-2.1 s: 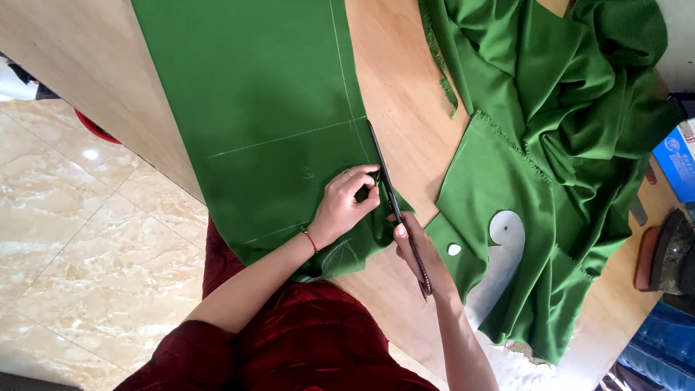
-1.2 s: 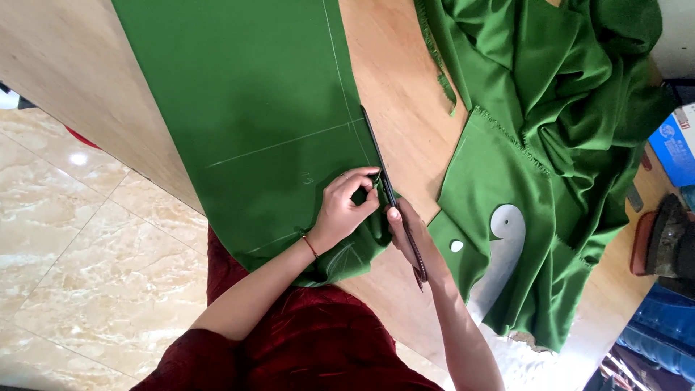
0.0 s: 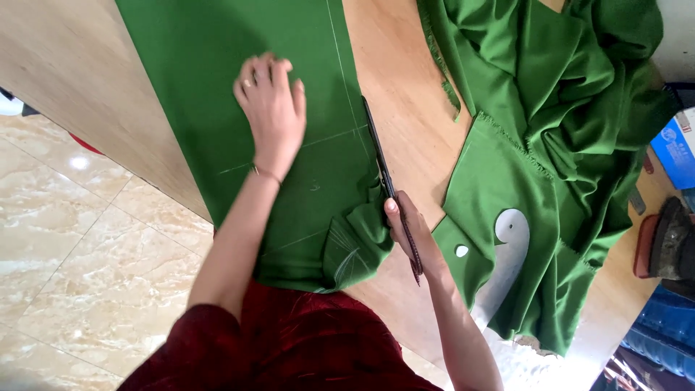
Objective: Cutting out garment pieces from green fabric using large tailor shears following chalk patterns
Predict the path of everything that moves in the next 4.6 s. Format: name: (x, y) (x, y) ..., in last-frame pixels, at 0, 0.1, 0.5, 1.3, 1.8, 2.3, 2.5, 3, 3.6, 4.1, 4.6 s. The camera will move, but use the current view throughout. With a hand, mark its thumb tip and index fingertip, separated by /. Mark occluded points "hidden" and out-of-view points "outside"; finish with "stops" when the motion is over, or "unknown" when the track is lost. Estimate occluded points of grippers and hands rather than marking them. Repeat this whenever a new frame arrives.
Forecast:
large tailor shears: (389, 188) (390, 189) (389, 188) (385, 185) (376, 173) (375, 166) (370, 155) (370, 149) (366, 132) (362, 110) (359, 101)
chalk-marked green garment piece: (266, 136) (265, 137) (263, 134) (264, 132) (259, 114) stops
left hand: (294, 79)/(286, 70) (302, 63)/(294, 59) (330, 81)/(323, 74) (362, 177)/(357, 170) (359, 177)/(355, 170) (358, 178)/(353, 171) stops
right hand: (387, 199)/(395, 218) (388, 201)/(396, 220) (386, 199)/(396, 219) (386, 195)/(376, 205) (372, 181)/(369, 192) (372, 174)/(367, 190) (368, 162)/(365, 176) (367, 158)/(359, 176) (362, 137)/(357, 163) (358, 117)/(351, 140) (354, 105)/(347, 134)

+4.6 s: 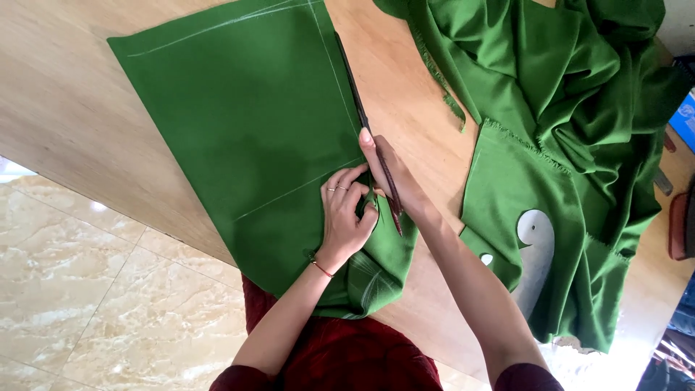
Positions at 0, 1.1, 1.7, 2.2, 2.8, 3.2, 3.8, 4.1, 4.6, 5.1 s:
large tailor shears: (366, 128) (357, 102) (353, 94) (351, 96) (349, 87) (346, 88) (345, 83) (342, 77) (390, 103) (450, 246)
chalk-marked green garment piece: (268, 152) (268, 151) (273, 148) (279, 154) (275, 153) (274, 153) (273, 152) (273, 152) (275, 156) (281, 161)
left hand: (371, 206)/(367, 199) (370, 204)/(364, 200) (365, 207)/(361, 202) (365, 208)/(360, 203) (364, 208)/(359, 204) (364, 208)/(359, 203) (364, 209)/(359, 204) (365, 209)/(359, 205) (378, 203)/(373, 197) (385, 220)/(380, 205)
right hand: (362, 135)/(358, 160) (354, 103)/(353, 134) (346, 95)/(343, 124) (343, 99)/(341, 125) (341, 89)/(340, 119) (339, 90)/(342, 116) (336, 82)/(340, 112) (331, 77)/(337, 109) (394, 110)/(373, 122) (425, 265)/(440, 258)

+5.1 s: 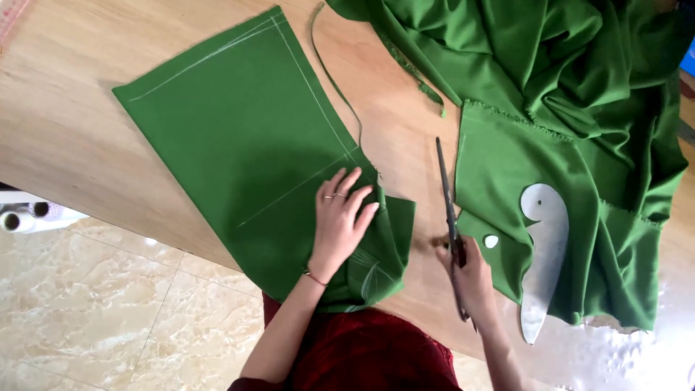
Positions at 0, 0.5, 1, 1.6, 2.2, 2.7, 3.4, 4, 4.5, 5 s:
large tailor shears: (451, 223) (457, 215) (460, 214) stops
chalk-marked green garment piece: (271, 161) (274, 170) (255, 151) (254, 132) (262, 149) (269, 163) (314, 185) (390, 234) outside (675, 293)
left hand: (378, 204)/(371, 190) (327, 195)/(307, 161) (276, 136)/(240, 106) (170, 84)/(158, 71) (87, 132)/(70, 136) (106, 124)/(77, 133) (201, 138)/(186, 102) (380, 217)/(381, 200) outside (591, 239)/(627, 231)
right hand: (428, 245)/(445, 237) (445, 250)/(473, 222) (449, 247)/(473, 224) (329, 220)/(371, 196) (422, 234)/(437, 223) (422, 281)/(426, 289) (399, 259)/(409, 264) (475, 284)/(472, 275) outside outside

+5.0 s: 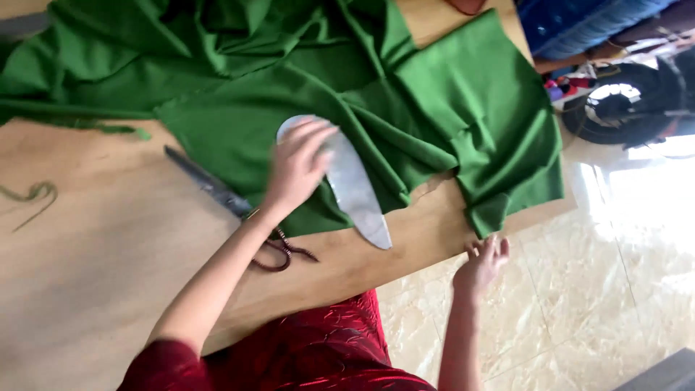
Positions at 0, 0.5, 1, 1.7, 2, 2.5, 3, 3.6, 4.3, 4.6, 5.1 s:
large tailor shears: (239, 209) (241, 211) (167, 257) (75, 292) (80, 289) (84, 287) (71, 288) outside (5, 271) (96, 252) (98, 252)
green fabric scrap strips: (54, 119) (54, 119) (54, 119) (34, 134) (23, 204) outside outside outside outside outside outside
left hand: (328, 150)/(335, 126) (94, 283)/(56, 268) (14, 285)/outside (9, 143)/outside outside outside outside outside outside outside outside
right hand: (492, 238)/(505, 240) (274, 251)/(267, 226) (204, 298)/(208, 265) (129, 310)/(124, 282) (130, 306)/(127, 279) (130, 302)/(128, 276) (117, 309)/(109, 272) outside (51, 301)/(44, 259) (131, 282)/(129, 247) (132, 280)/(123, 246)

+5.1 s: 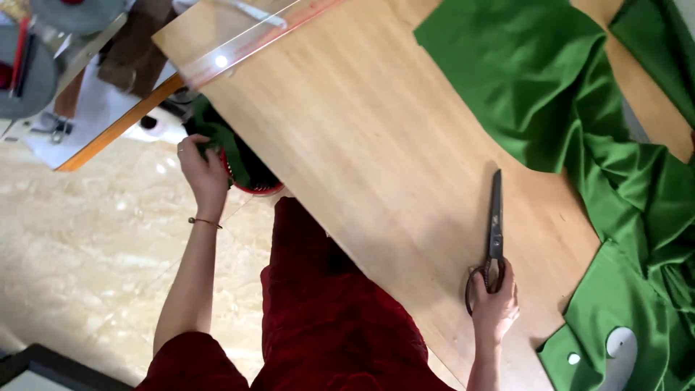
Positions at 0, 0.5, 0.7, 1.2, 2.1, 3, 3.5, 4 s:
large tailor shears: (495, 245) (498, 248) (497, 248) (497, 249) (466, 231) (448, 225) (429, 215) (470, 234)
silver French curve ruler: (619, 364) (619, 364) (619, 364) (619, 364) (619, 364) (617, 384) outside outside
small white tailor's chalk: (573, 358) (573, 358) (573, 358) (573, 358) (573, 358) outside hidden hidden
green fabric scrap strips: (223, 139) (239, 169) (252, 169) (252, 169) hidden hidden hidden hidden
left hand: (206, 153)/(207, 142) (237, 151)/(231, 152) (240, 155)/(232, 156) (266, 203)/(256, 200) (450, 227)/(461, 202) (439, 205)/(458, 190) (425, 193)/(431, 179) (471, 215)/(462, 200)
right hand: (479, 276)/(504, 260) (481, 278)/(507, 263) (481, 277)/(506, 263) (479, 277)/(506, 264) (527, 315)/(538, 311) outside outside outside

